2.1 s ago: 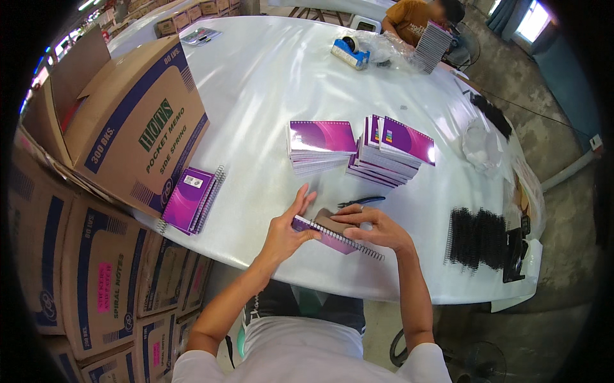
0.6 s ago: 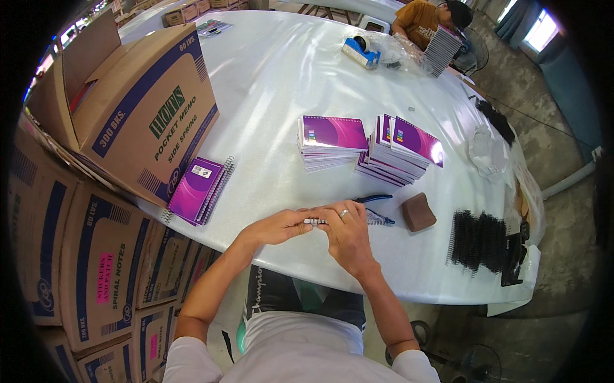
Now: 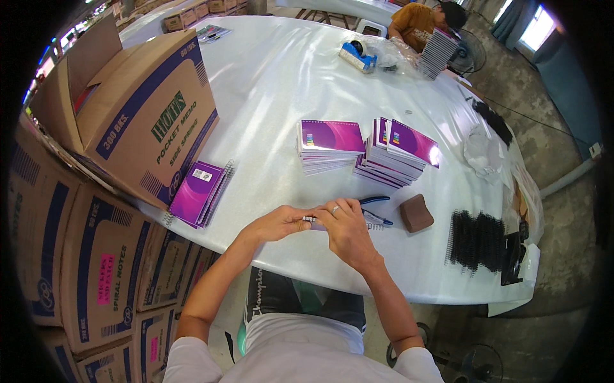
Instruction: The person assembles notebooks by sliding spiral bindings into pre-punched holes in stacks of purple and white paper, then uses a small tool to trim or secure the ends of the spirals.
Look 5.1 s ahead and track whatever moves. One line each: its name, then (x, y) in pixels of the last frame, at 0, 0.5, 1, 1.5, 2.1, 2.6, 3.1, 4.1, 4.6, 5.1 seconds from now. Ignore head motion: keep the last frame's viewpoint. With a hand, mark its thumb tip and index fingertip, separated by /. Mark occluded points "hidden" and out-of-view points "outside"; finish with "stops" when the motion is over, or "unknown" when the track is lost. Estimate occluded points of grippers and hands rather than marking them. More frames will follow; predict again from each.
purple notebook: (328, 223) (325, 209) (319, 206) (319, 205) (319, 204) (317, 204) (201, 191) stops
purple notebook: (331, 135) (331, 135) (331, 135) (331, 135) (331, 135) (331, 135) (331, 135) (334, 236) (322, 241) (327, 244)
blue-handled cutting pliers: (369, 209) (368, 209) (326, 257) (360, 235) (333, 240) (327, 252) (354, 218) (359, 219) stops
left hand: (311, 228)/(320, 214) (315, 228)/(314, 200) (315, 228)/(308, 203) (319, 230)/(314, 203) (315, 227)/(314, 196) (313, 224)/(311, 194) (210, 233)/(206, 192) (312, 236)/(314, 199) (338, 250)/(355, 221) (345, 254)/(357, 229)
right hand: (326, 224)/(317, 214) (361, 221)/(362, 204) (327, 264)/(332, 244) (352, 250)/(354, 226) (328, 252)/(335, 230) (322, 249)/(319, 249) (350, 222)/(351, 206) (346, 243)/(353, 225) (350, 250)/(352, 235) (454, 223)/(457, 222)

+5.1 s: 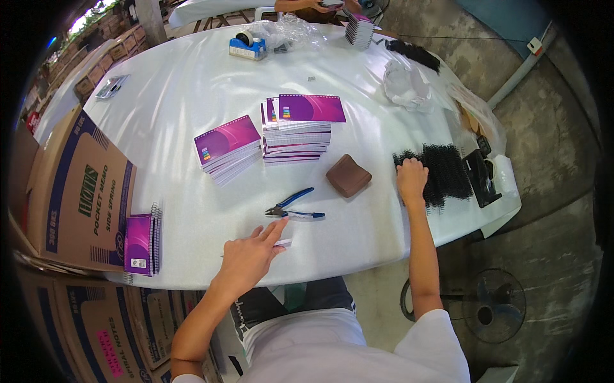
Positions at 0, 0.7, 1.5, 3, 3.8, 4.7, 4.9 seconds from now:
purple notebook: (261, 245) (258, 243) (261, 249) (266, 245) (262, 242) (266, 236) (258, 230)
brown block: (348, 175) (348, 175) (348, 175) (271, 232) (260, 234) (341, 180) (341, 180)
black spiral coil: hidden (314, 225) (309, 243) (294, 245) (276, 241) (274, 232) (270, 227)
left hand: (284, 248)/(286, 219) (287, 242)/(283, 211) (290, 250)/(296, 226) (272, 254)/(258, 201) (262, 249)/(225, 201) (250, 243)/(249, 211) (248, 242)/(252, 215)
right hand: (402, 168)/(404, 166) (312, 231)/(304, 220) (308, 246)/(306, 237) (294, 232)/(281, 230) (282, 228)/(269, 225) (299, 214)/(298, 196) (251, 240)/(247, 228)

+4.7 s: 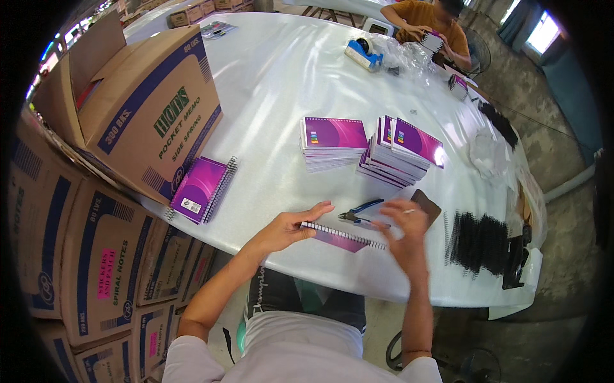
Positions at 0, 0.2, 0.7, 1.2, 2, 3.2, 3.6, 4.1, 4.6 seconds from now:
purple notebook: (335, 237) (332, 228) (320, 217) (322, 206) (269, 184) (197, 183) stops
purple notebook: (335, 133) (335, 133) (335, 133) (335, 133) (335, 133) (335, 135) (319, 210) (332, 246) (335, 239)
blue-handled cutting pliers: (359, 214) (359, 214) (359, 214) (333, 246) (343, 218) (362, 212) stops
black spiral coil: (343, 236) (344, 230) (329, 207) (327, 204) (280, 183) (221, 186) stops
left hand: (317, 236)/(328, 207) (317, 235)/(329, 211) (311, 216)/(313, 201) (319, 222)/(318, 196) (276, 208)/(269, 176) (222, 206)/(220, 178) (302, 207)/(309, 187) (339, 252)/(336, 198) (349, 249)/(366, 226)
right hand: (373, 230)/(380, 214) (321, 234)/(323, 222) (373, 212)/(373, 194) (326, 252)/(338, 229) (338, 229)/(338, 215) (345, 152)/(336, 136) (337, 229)/(337, 208) (334, 252)/(342, 244) (444, 223)/(448, 223)

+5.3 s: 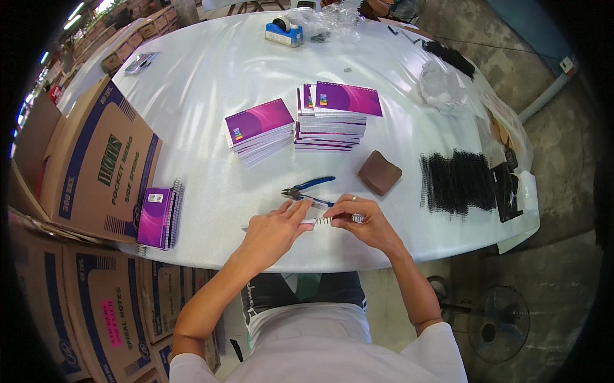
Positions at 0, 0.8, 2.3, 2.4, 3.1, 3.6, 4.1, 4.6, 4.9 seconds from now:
purple notebook: (280, 226) (282, 236) (281, 223) (280, 224) (282, 222) (237, 195) (243, 192) (241, 196) (151, 205)
blue-handled cutting pliers: (305, 191) (305, 191) (305, 191) (305, 191) (305, 191) (305, 191) (267, 225) (271, 236) (315, 183)
brown block: (380, 172) (376, 172) (292, 211) (302, 213) (276, 209) (377, 180) stops
black spiral coil: (334, 220) (337, 231) (306, 226) (303, 224) (294, 221) (243, 191) (253, 189) (256, 192) (163, 201)
left hand: (312, 229)/(310, 199) (317, 250)/(323, 222) (283, 229)/(263, 173) (282, 228)/(259, 173) (281, 227)/(256, 176) (249, 205)/(248, 181) (255, 215)/(242, 185) (245, 224)/(247, 190) (174, 233)/(161, 198)
right hand: (331, 226)/(325, 217) (371, 190)/(373, 173) (321, 214)/(302, 209) (329, 212)/(302, 209) (292, 215)/(280, 206) (327, 192)/(321, 173) (277, 237)/(272, 214) (273, 230)/(273, 238) (317, 189)/(319, 176)

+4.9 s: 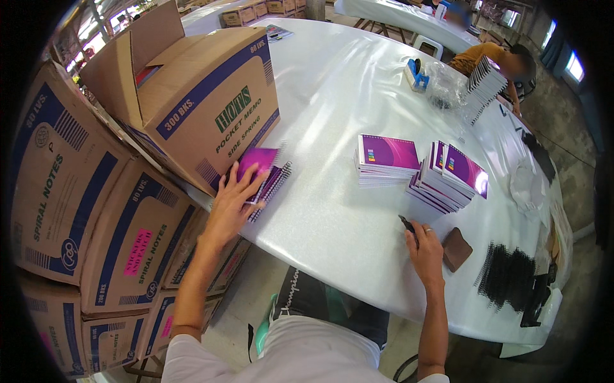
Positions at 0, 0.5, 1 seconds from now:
purple notebook: (390, 152) (393, 153) (393, 188)
blue-handled cutting pliers: (410, 228) (421, 221) (442, 227)
left hand: (263, 209)/(269, 172) (379, 181)/(388, 142) (371, 203)/(390, 180)
right hand: (408, 234)/(413, 223) (413, 231)/(420, 212) (419, 224)/(409, 219)

